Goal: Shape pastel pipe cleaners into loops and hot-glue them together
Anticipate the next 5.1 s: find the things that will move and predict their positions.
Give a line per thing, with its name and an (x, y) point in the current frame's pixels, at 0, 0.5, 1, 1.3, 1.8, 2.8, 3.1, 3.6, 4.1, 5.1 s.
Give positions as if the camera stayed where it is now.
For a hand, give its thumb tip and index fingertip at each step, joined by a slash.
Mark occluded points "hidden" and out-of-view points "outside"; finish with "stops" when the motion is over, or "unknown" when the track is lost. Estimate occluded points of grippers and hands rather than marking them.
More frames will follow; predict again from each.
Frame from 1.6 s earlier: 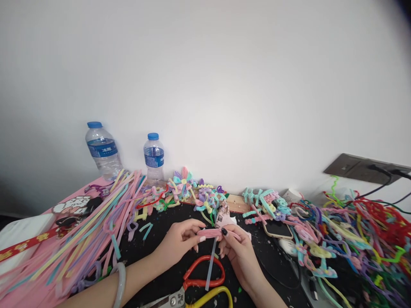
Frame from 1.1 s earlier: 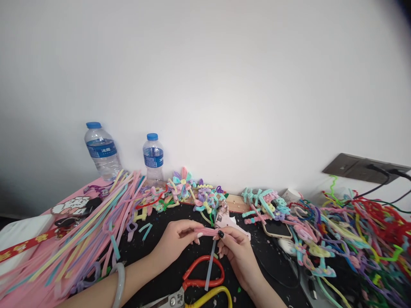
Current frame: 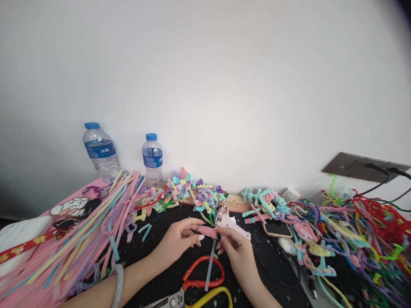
pink looped pipe cleaner piece: (207, 231) (207, 232) (207, 232) (208, 231) (208, 234) (207, 239) (207, 239) (208, 239) (210, 234) (209, 231)
left hand: (201, 237)/(204, 225) (197, 223)/(199, 220) (194, 219)/(198, 217) (196, 223)/(199, 214) (200, 234)/(204, 234) (203, 238)/(205, 240) (203, 237)/(205, 240) (204, 237)/(203, 242) (202, 233)/(200, 238) (199, 224)/(197, 229)
right hand: (217, 236)/(214, 231) (217, 236)/(214, 232) (218, 235)/(215, 231) (219, 235)/(215, 231) (217, 236)/(213, 233) (215, 241)/(210, 239) (216, 240)/(211, 240) (215, 237)/(218, 244) (221, 231)/(220, 240) (221, 232)/(215, 229)

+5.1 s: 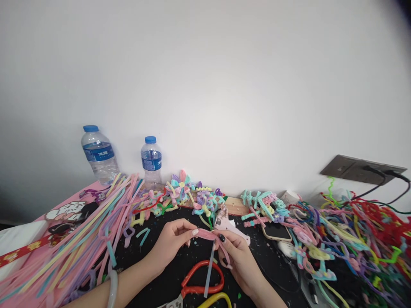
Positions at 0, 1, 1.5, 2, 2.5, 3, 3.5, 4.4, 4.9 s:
pink looped pipe cleaner piece: (208, 235) (209, 240) (210, 241) (210, 234) (205, 241) (209, 248) (206, 248) (206, 242) (202, 245)
left hand: (198, 229)/(196, 234) (202, 235)/(199, 239) (204, 242)/(200, 245) (202, 234)/(203, 229) (200, 230)/(202, 231) (203, 244)/(202, 240) (204, 247)/(207, 250) (205, 252)/(209, 245) (207, 246)/(207, 252)
right hand: (220, 237)/(214, 234) (212, 247)/(212, 238) (213, 245)/(212, 240) (218, 236)/(215, 233) (216, 245)/(210, 244) (219, 238)/(218, 228) (211, 243)/(213, 256) (215, 239)/(217, 248) (212, 246)/(214, 253)

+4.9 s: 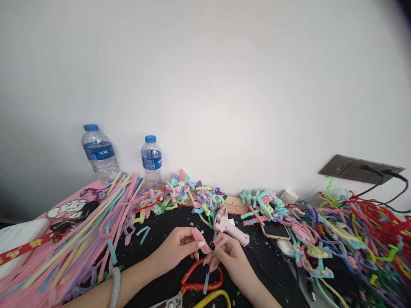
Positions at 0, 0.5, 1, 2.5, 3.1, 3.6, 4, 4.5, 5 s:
left hand: (206, 243)/(206, 249) (207, 246)/(206, 251) (208, 256)/(204, 264) (203, 242)/(207, 244) (204, 236)/(206, 233) (207, 242)/(205, 241) (206, 242)/(199, 243) (208, 250)/(201, 252) (208, 250)/(199, 253)
right hand: (211, 243)/(213, 250) (208, 246)/(209, 259) (207, 247)/(208, 263) (214, 239)/(213, 240) (214, 239)/(212, 234) (217, 237)/(218, 245) (219, 237)/(220, 244) (221, 234)/(221, 244) (221, 233)/(222, 243)

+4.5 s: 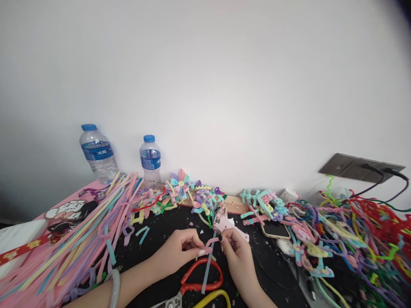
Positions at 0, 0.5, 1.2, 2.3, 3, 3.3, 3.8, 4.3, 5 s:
pink looped pipe cleaner piece: (206, 248) (206, 249) (197, 224) (188, 214) (191, 220) stops
pale pink hot glue gun: (226, 224) (226, 224) (225, 224) (237, 228) (225, 233) stops
left hand: (208, 250)/(201, 252) (208, 250)/(199, 253) (198, 225)/(191, 229) (188, 215)/(184, 215) (190, 219)/(186, 223) stops
right hand: (221, 234)/(221, 244) (221, 233)/(222, 243) (230, 235)/(226, 221) (228, 230)/(226, 219) (216, 240)/(212, 229) stops

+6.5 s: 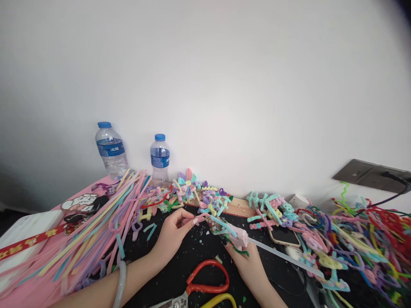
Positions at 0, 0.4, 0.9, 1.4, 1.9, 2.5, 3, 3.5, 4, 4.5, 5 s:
pink looped pipe cleaner piece: (198, 219) (198, 219) (196, 215) (197, 214) (206, 233) (209, 241) (210, 239) (210, 237) (211, 238) stops
left hand: (196, 218)/(193, 222) (197, 217)/(193, 222) (196, 215)/(192, 216) (195, 214)/(191, 215) (205, 233)/(203, 231) (209, 242)/(210, 238) (213, 239)/(210, 236) (212, 238)/(210, 235) (214, 239)/(210, 238) stops
right hand: (225, 240)/(220, 231) (225, 240)/(219, 229) (229, 243)/(226, 239) (240, 237)/(238, 222) (227, 243)/(219, 232) (226, 242)/(217, 238) (226, 243)/(217, 239) (224, 245)/(215, 242) (223, 248)/(214, 248) (221, 248)/(215, 254) (221, 249)/(215, 254)

